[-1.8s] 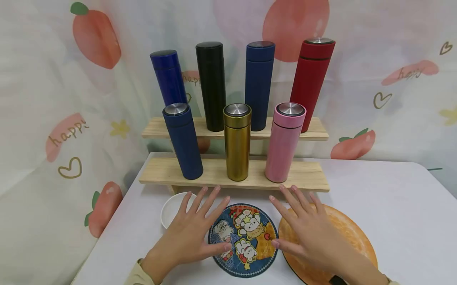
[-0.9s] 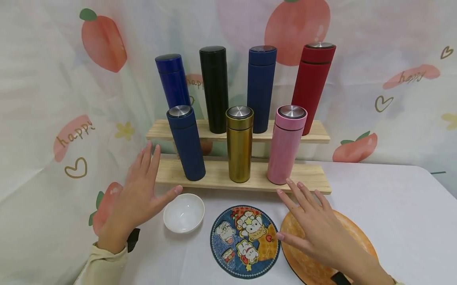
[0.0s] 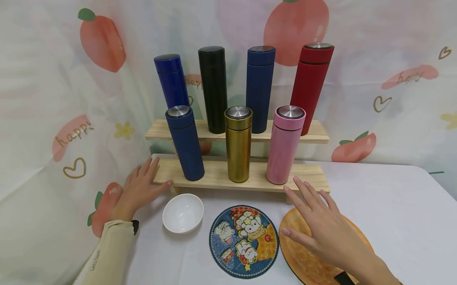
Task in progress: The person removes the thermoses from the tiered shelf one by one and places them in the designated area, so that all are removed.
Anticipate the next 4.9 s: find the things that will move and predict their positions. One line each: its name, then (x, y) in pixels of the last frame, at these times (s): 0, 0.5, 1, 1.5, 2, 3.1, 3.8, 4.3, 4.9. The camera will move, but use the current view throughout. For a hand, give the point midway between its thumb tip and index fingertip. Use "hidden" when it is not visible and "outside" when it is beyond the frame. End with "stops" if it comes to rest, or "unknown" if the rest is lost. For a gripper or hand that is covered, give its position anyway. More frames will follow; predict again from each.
pink thermos: (285, 146) (285, 146) (285, 146) (285, 146) (285, 146) (294, 142) (340, 131) (353, 134) (349, 138)
right hand: (290, 208) (298, 202) (318, 169) (317, 140) (302, 134) (299, 137) (343, 130) (355, 130) (351, 138)

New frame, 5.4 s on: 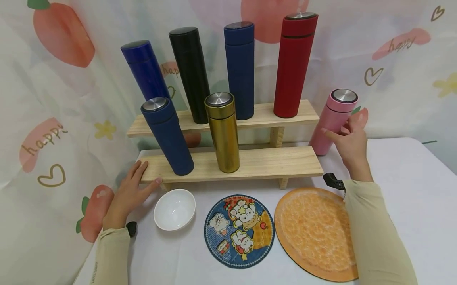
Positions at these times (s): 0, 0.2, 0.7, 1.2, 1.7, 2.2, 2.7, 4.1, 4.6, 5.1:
pink thermos: (332, 122) (328, 123) (327, 123) (316, 123) stops
gold thermos: (224, 133) (224, 133) (224, 133) (224, 133) (224, 133) (224, 133) (224, 133) (252, 131) (279, 121) (302, 111)
right hand: (338, 122) (337, 122) (334, 122) (350, 107) (347, 90) (267, 121) (242, 139) (260, 135) (284, 127) (303, 120)

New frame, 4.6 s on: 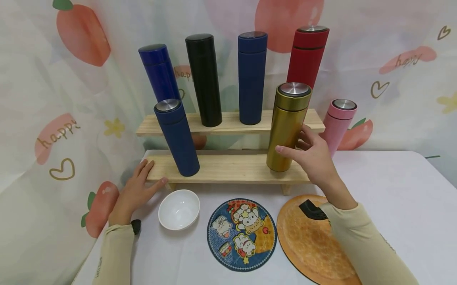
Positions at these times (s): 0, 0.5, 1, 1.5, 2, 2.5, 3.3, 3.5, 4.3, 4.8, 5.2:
gold thermos: (287, 127) (310, 119) (337, 112) (361, 109) (382, 111) (380, 120) (364, 129) (361, 129) stops
right hand: (291, 134) (310, 128) (336, 122) (358, 118) (378, 118) (377, 125) (362, 132) (360, 133) (362, 136) (385, 120) (396, 109)

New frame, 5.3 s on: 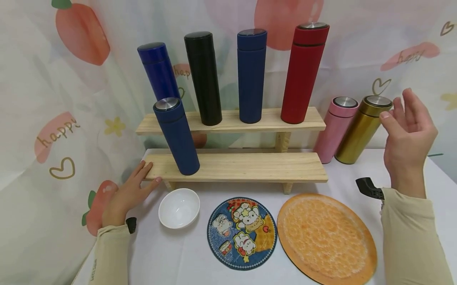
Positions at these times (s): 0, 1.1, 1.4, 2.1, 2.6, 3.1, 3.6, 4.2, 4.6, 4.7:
navy blue thermos with silver top: (178, 136) (178, 136) (178, 136) (178, 136) (178, 137) (178, 137) (177, 139) (188, 137) (208, 135) (213, 133)
right hand: (400, 103) (299, 122) (271, 125) (215, 131) (191, 134) (186, 134) (185, 135) (198, 134) (217, 130) (222, 130)

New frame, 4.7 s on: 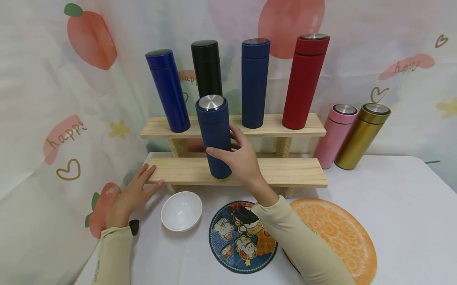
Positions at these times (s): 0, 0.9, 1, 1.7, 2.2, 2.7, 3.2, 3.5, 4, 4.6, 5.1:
navy blue thermos with silver top: (216, 137) (268, 131) (272, 130) (314, 124) (357, 116) (399, 115) (407, 131) (404, 134) (392, 132) (382, 132) (382, 132)
right hand: (226, 134) (276, 129) (279, 129) (318, 121) (362, 114) (402, 115) (409, 129) (407, 133) (401, 134) (395, 136) (394, 137)

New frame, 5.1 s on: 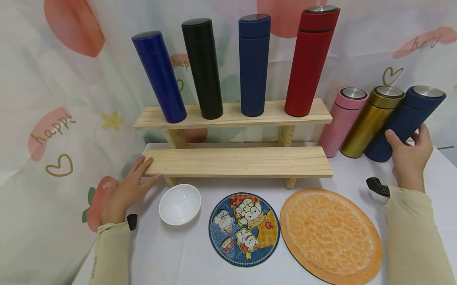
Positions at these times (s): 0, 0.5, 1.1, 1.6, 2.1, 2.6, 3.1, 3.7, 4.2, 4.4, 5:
navy blue thermos with silver top: (402, 123) (411, 126) stops
red thermos: (311, 62) (311, 62) (311, 62) (311, 62) (311, 62) (311, 62) (311, 62) (310, 64) (315, 64) (321, 58) (352, 63)
right hand: (407, 124) (435, 112) (445, 87) (416, 85) (407, 86) (366, 87) (328, 72) (315, 71) (320, 72) (325, 69) (350, 79)

